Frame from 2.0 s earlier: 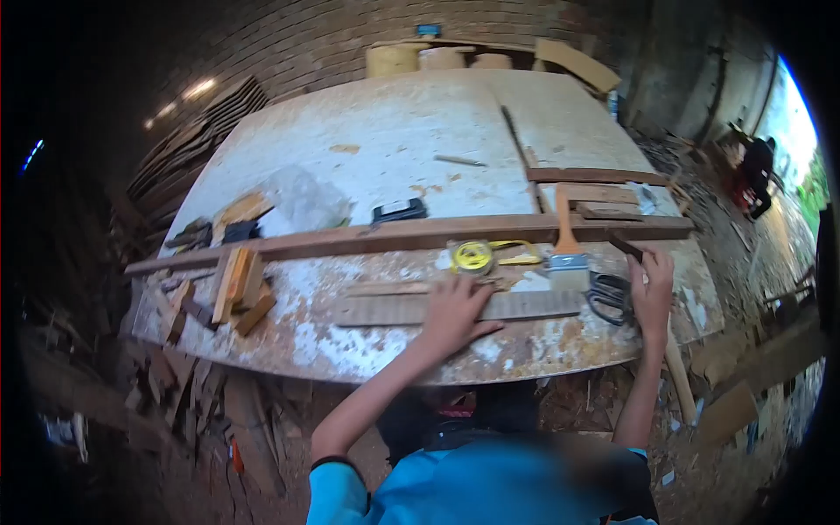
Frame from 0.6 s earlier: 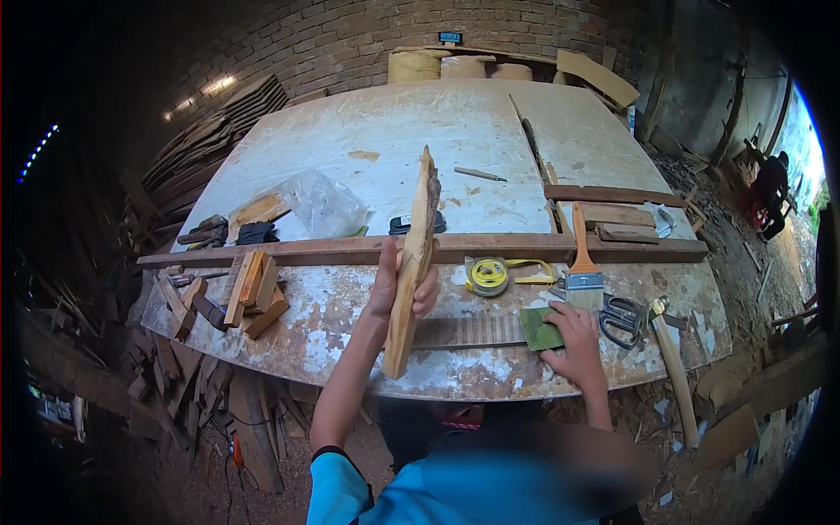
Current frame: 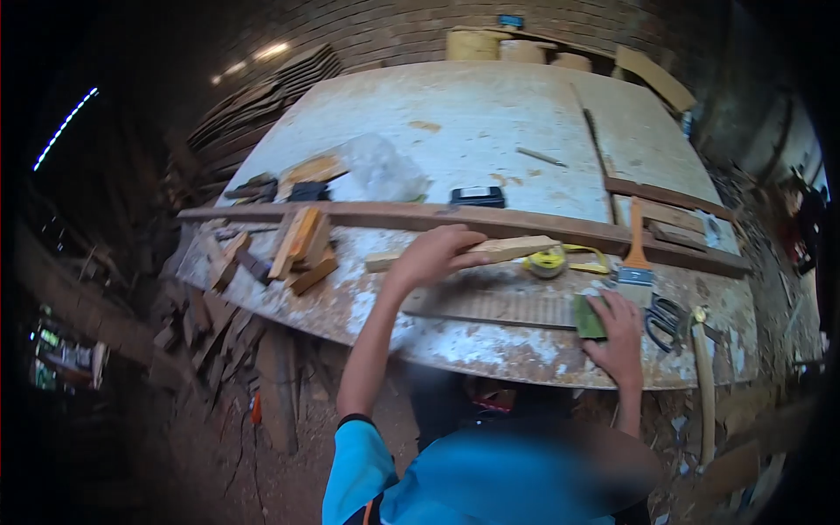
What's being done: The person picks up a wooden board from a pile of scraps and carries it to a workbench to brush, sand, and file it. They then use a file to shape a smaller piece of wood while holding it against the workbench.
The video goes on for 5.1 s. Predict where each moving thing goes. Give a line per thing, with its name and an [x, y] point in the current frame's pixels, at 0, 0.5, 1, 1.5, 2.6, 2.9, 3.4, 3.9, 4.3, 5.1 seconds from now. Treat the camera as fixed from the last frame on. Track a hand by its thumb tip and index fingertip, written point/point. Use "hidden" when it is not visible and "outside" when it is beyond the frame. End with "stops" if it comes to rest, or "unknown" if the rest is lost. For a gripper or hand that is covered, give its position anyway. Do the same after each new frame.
pale pointed wooden stick: [465, 255] [446, 265] stops
green sandpaper piece: [589, 316] [531, 314] [484, 330] [525, 325] [518, 312] stops
black cloth: [308, 192] [308, 192] [308, 192] [308, 192] [350, 174] [416, 237] [522, 280] [550, 292] stops
long flat dark metal blade: [713, 330] [713, 330] [713, 330] [713, 330] [713, 330] [713, 330] [713, 330] [706, 326] [706, 326] [762, 311]
left hand: [487, 257]/[482, 241] [526, 289]/[530, 260] [491, 303]/[484, 283] [509, 304]/[514, 274] [346, 169]/[348, 150] [415, 218]/[416, 199] [561, 234]/[563, 227] [639, 379]/[662, 357] [693, 397]/[715, 386] [705, 396]/[720, 376]
right hand: [589, 342]/[595, 300] [507, 344]/[523, 293] [542, 340]/[551, 297] [566, 332]/[573, 294] [560, 330]/[574, 292] [564, 327]/[580, 292] [719, 325]/[720, 310] [710, 336]/[715, 325] [713, 336]/[714, 323] [805, 338]/[804, 336]

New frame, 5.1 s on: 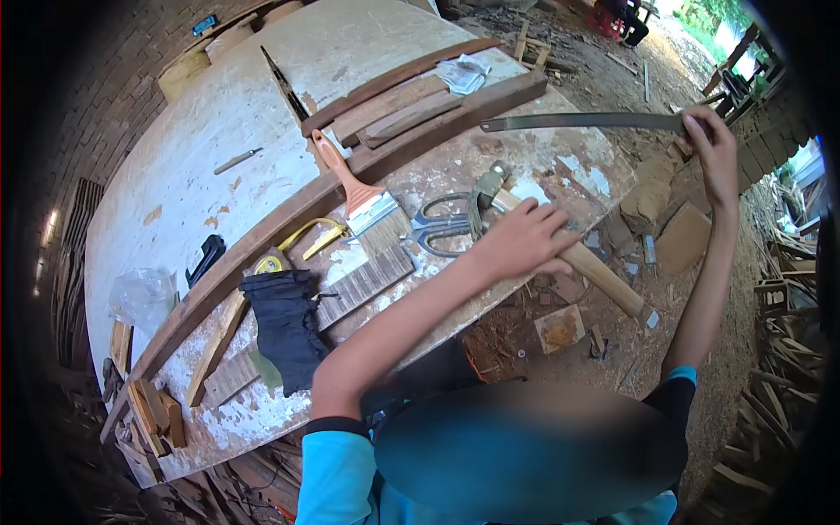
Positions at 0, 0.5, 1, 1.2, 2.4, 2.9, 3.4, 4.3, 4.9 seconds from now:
black cloth: [286, 328] [286, 328] [286, 328] [286, 328] [300, 329] [289, 361] [283, 364] [320, 432] [309, 398]
long flat dark metal blade: [588, 121] [525, 223] [434, 253] [419, 244] [365, 226] [371, 278] [415, 280] [368, 234] [268, 223]
left hand: [566, 273]/[573, 236] [403, 316]/[399, 268] [335, 332]/[341, 309] [302, 328]/[308, 309] [252, 296]/[243, 297] [213, 340]/[223, 324] [234, 347]/[228, 327] [294, 419]/[292, 384] [245, 359]/[236, 355]
right hand: [685, 119]/[680, 116] [650, 146]/[644, 139] [592, 121]/[576, 93] [571, 127]/[556, 68] [322, 246]/[319, 229] [310, 307]/[303, 292] [326, 344]/[325, 323] [320, 409]/[297, 361] [296, 399]/[288, 384]

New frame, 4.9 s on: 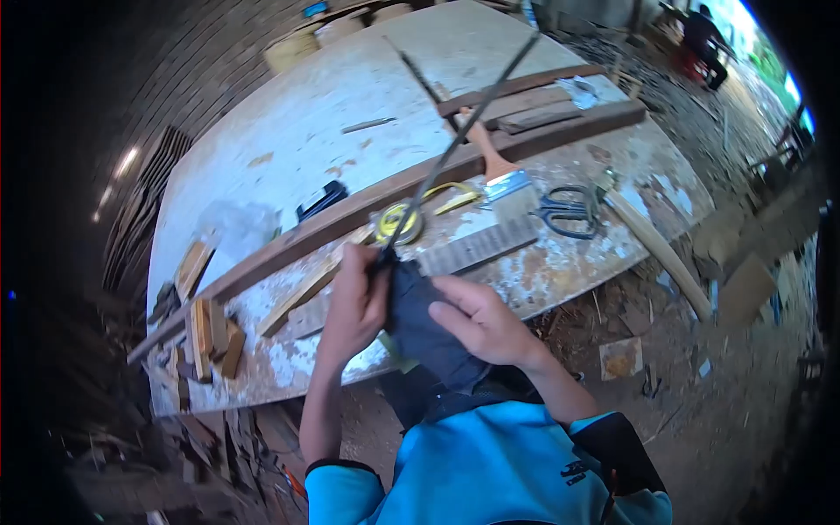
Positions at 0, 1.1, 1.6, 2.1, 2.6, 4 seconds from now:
black cloth: [427, 328] [242, 399] [169, 432] [226, 496] outside hidden
long flat dark metal blade: [449, 151] [239, 260] [180, 354] [269, 456] outside hidden
left hand: [384, 267]/[378, 261] [258, 362]/[276, 374] [191, 412]/[189, 411] [249, 473]/[263, 471] outside unknown
right hand: [433, 311]/[424, 299] [237, 317]/[248, 318] [156, 361]/[166, 364] [193, 457]/[224, 482] outside unknown

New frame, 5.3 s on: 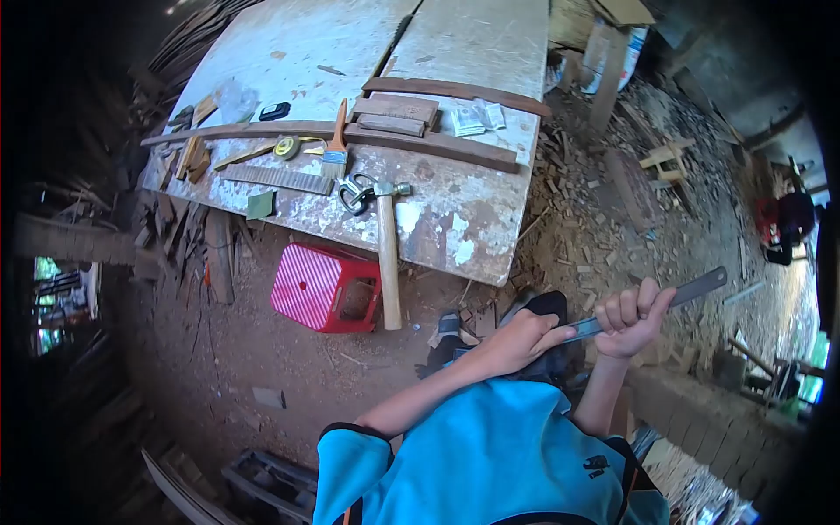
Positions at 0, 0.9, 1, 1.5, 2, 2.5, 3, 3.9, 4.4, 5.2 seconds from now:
black cloth: [541, 312] [631, 180] [622, 172] [600, 163] [546, 186] [472, 143] hidden hidden [608, 360] [473, 452]
long flat dark metal blade: [643, 307] [629, 108] [631, 87] [550, 65] [438, 188] [375, 121] [461, 235] [521, 220] [582, 344] [436, 435]
left hand: [573, 333]/[546, 337] [621, 163]/[611, 179] [620, 154]/[614, 172] [579, 143]/[596, 162] [502, 189]/[515, 188] [431, 134]/[446, 137] [510, 235]/[521, 230] [545, 262]/[537, 282] [620, 371]/[619, 345] [481, 462]/[482, 454]
right hand: [676, 287]/[644, 313] [634, 76]/[636, 102] [639, 64]/[641, 92] [556, 27]/[556, 53] [439, 127]/[398, 112] [431, 115]/[400, 102] [439, 107]/[405, 102] [506, 228]/[535, 243] [583, 377]/[592, 358] [460, 427]/[442, 421]

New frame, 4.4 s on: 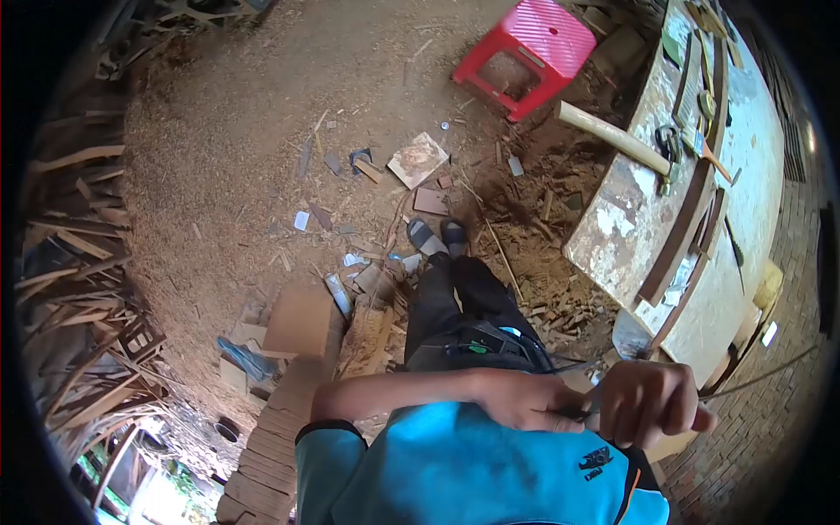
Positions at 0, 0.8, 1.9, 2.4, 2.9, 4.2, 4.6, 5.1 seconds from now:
pale pointed wooden stick: [705, 66] [705, 66] [705, 66] [705, 66] [706, 68] [711, 160] [621, 262] [584, 278]
black cloth: [572, 412] [443, 172] outside [643, 137] [635, 142] [706, 128] [652, 199] [541, 325]
long flat dark metal blade: [696, 398] [500, 117] outside [685, 124] [675, 155] [746, 207] [690, 299] [581, 357]
left hand: [580, 436]/[581, 422] [420, 184]/[428, 188] outside [666, 112]/[661, 118] [710, 66]/[714, 70] [718, 135]/[733, 158] [633, 248]/[639, 267] [588, 282]/[595, 298]
right hand: [724, 413]/[670, 410] [540, 170]/[530, 138] outside [638, 136]/[628, 127] [634, 139]/[626, 132] [707, 125]/[703, 116] [655, 202]/[653, 188] [550, 320]/[533, 313]

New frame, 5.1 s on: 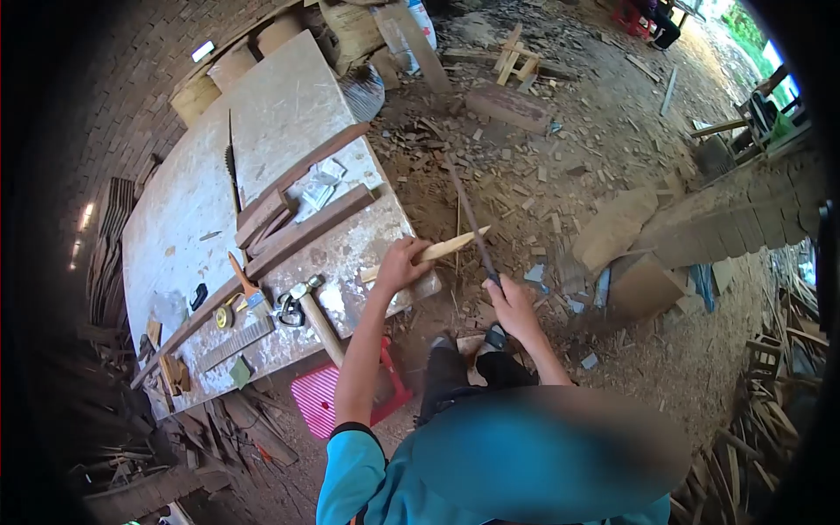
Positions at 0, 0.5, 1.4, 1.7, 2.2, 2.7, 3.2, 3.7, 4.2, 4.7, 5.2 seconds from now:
long flat dark metal blade: [472, 223] [464, 226] [422, 234] [412, 221] [410, 222] [412, 233] [414, 229] [415, 231] [412, 217] [421, 238] [417, 250]
left hand: [430, 264]/[429, 244] [424, 258]/[419, 241] [424, 264]/[417, 251] [423, 264]/[415, 253] [422, 265]/[415, 253] [421, 265]/[413, 254] [422, 264]/[415, 252] stops
right hand: [489, 284]/[497, 292] [485, 285]/[487, 255] [444, 282]/[437, 244] [437, 275]/[432, 240] [436, 276]/[430, 243] [437, 284]/[429, 251] [437, 279]/[430, 245] [450, 303]/[438, 259] [442, 282]/[432, 242] [449, 293]/[437, 253] [453, 294]/[434, 262]

